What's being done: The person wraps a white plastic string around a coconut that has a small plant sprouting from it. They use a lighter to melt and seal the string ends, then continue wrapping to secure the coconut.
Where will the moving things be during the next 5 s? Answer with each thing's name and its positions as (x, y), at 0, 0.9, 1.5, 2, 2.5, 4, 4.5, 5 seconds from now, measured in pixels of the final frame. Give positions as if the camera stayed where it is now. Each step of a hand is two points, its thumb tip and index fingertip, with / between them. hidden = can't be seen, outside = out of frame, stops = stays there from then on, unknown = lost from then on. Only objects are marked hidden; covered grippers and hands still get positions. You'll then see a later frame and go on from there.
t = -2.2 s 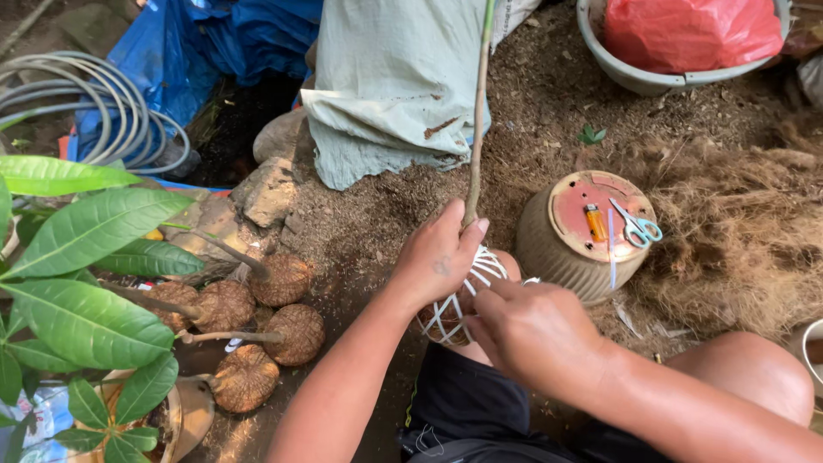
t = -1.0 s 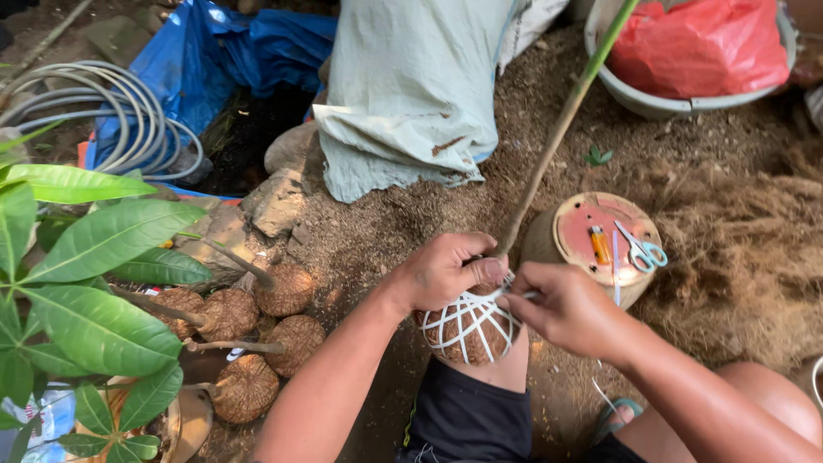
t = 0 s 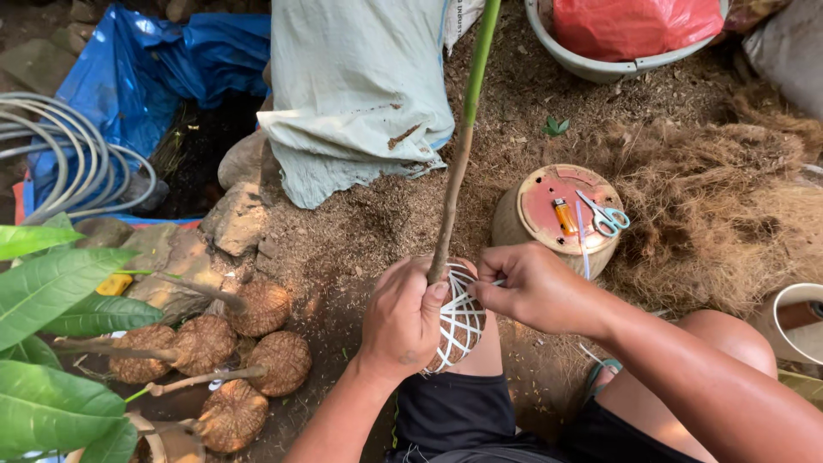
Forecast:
coconut-fibre ball with sprouting plant: (450, 322) (445, 308) (434, 313) (442, 312) (439, 301) (427, 295) (434, 300) (443, 306)
white plastic string: (472, 289) (474, 285) (457, 309) (473, 335) (471, 327) (440, 321) (464, 339) (486, 357)
left hand: (443, 279)/(442, 271) (439, 251)/(451, 266) (406, 262)/(414, 263) (410, 273)/(417, 271) (403, 262)/(407, 260) (366, 184)/(383, 199) (377, 176)/(396, 194) (389, 177)/(407, 192)
right hand: (474, 292)/(492, 298) (474, 295)/(492, 314) (460, 312)/(481, 333) (492, 340)/(517, 363) (490, 333)/(509, 354) (450, 322)/(461, 348) (475, 352)/(497, 378) (507, 378)/(526, 406)

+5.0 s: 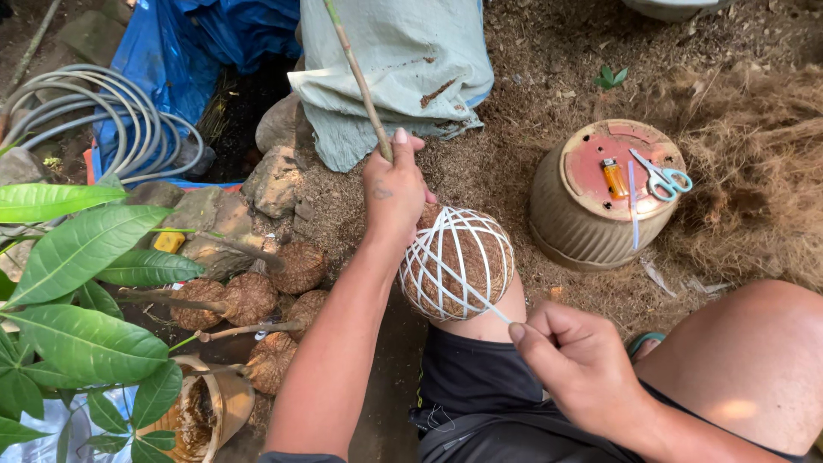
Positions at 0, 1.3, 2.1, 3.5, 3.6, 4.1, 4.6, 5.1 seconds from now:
coconut-fibre ball with sprouting plant: (457, 264) (453, 256) (462, 267) (405, 296) (408, 301) (429, 288) (432, 287) (446, 285)
white plastic string: (496, 313) (474, 286) (512, 302) (472, 292) (478, 302) (478, 305) (481, 327) (506, 286)
left hand: (400, 132)/(421, 148) (401, 162)/(368, 159) (460, 274)/(448, 224) (324, 238)/(364, 220) (333, 239)/(374, 209) (395, 235)/(391, 204) (443, 288)/(428, 224) (453, 299)/(439, 229)
right hand: (516, 333)/(536, 361) (483, 289)/(498, 308) (532, 307)/(552, 322) (480, 300)/(461, 259) (488, 308)/(469, 263) (495, 319)/(479, 267) (519, 338)/(534, 329) (547, 296)/(548, 281)

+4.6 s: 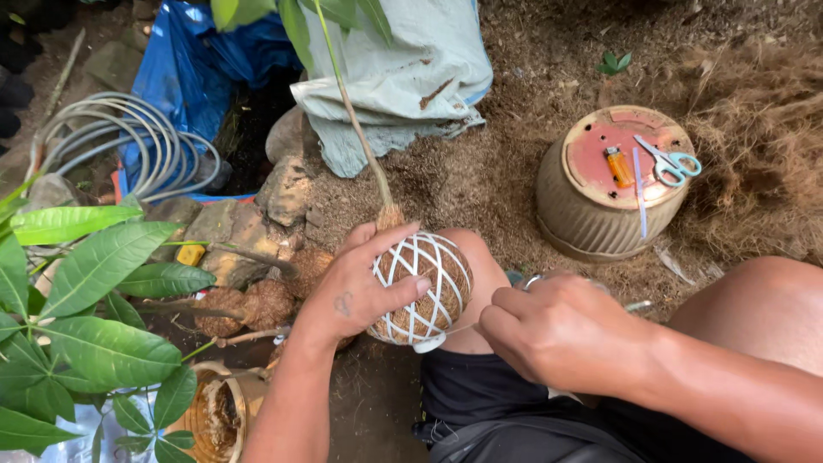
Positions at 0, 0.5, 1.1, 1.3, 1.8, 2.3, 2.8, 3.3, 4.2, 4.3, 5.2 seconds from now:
coconut-fibre ball with sprouting plant: (418, 288) (430, 286) (414, 300) (401, 301) (407, 294) (421, 292) (441, 290) (446, 298) (458, 288) (460, 289) (450, 295)
white plastic string: (463, 327) (486, 285) (446, 265) (431, 274) (415, 298) (446, 276) (464, 250) (474, 264) (489, 261) (489, 260) (487, 275)
left hand: (426, 289)/(414, 226) (434, 299)/(424, 231) (399, 248)/(395, 213) (407, 225)/(397, 234) (427, 223)/(429, 230) (419, 240)/(423, 232) (442, 267)/(437, 251) (436, 273)/(442, 272) (434, 265)/(438, 272) (436, 269)/(437, 278) (419, 305)/(425, 301)
right hand: (501, 336)/(514, 327) (528, 293)/(526, 278) (456, 284)/(459, 271) (442, 294)/(448, 281) (427, 324)/(443, 312) (457, 290)/(474, 278) (478, 251)/(494, 242) (479, 270)/(494, 264) (494, 262)/(528, 261) (495, 262)/(527, 260) (495, 273)/(531, 277)

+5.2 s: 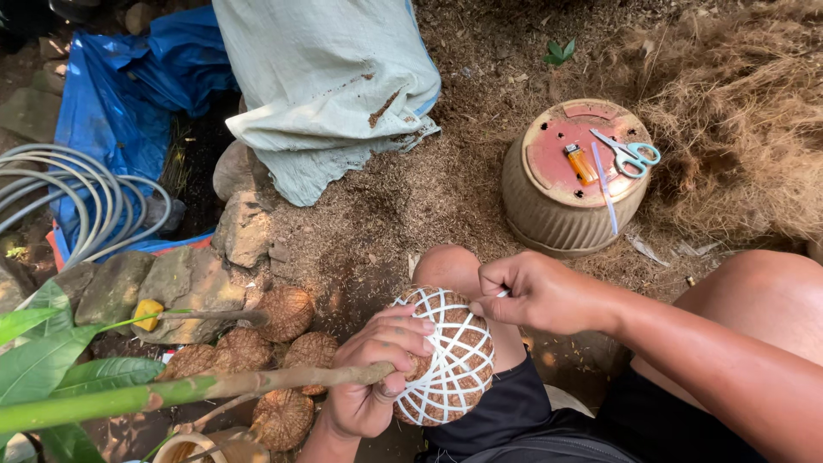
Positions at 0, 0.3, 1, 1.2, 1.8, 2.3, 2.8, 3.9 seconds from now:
coconut-fibre ball with sprouting plant: (435, 356) (429, 356) (406, 346) (400, 337) (404, 321) (395, 324) (406, 320) (391, 315)
white plastic string: (469, 314) (464, 318) (454, 303) (447, 306) (427, 328) (434, 370) (467, 356) (428, 339)
left hand: (403, 379)/(409, 365) (377, 368)/(401, 348) (371, 323)/(377, 299) (364, 307)/(371, 293) (337, 247)/(366, 248) (332, 243)/(354, 248) (340, 242)/(363, 245) (313, 247)/(341, 248)
right hand: (478, 311)/(514, 310) (470, 310)/(494, 316) (467, 292)/(490, 299) (458, 297)/(481, 308) (434, 330)/(458, 358) (452, 380)/(476, 404) (491, 370)/(515, 395) (441, 339)/(457, 357)

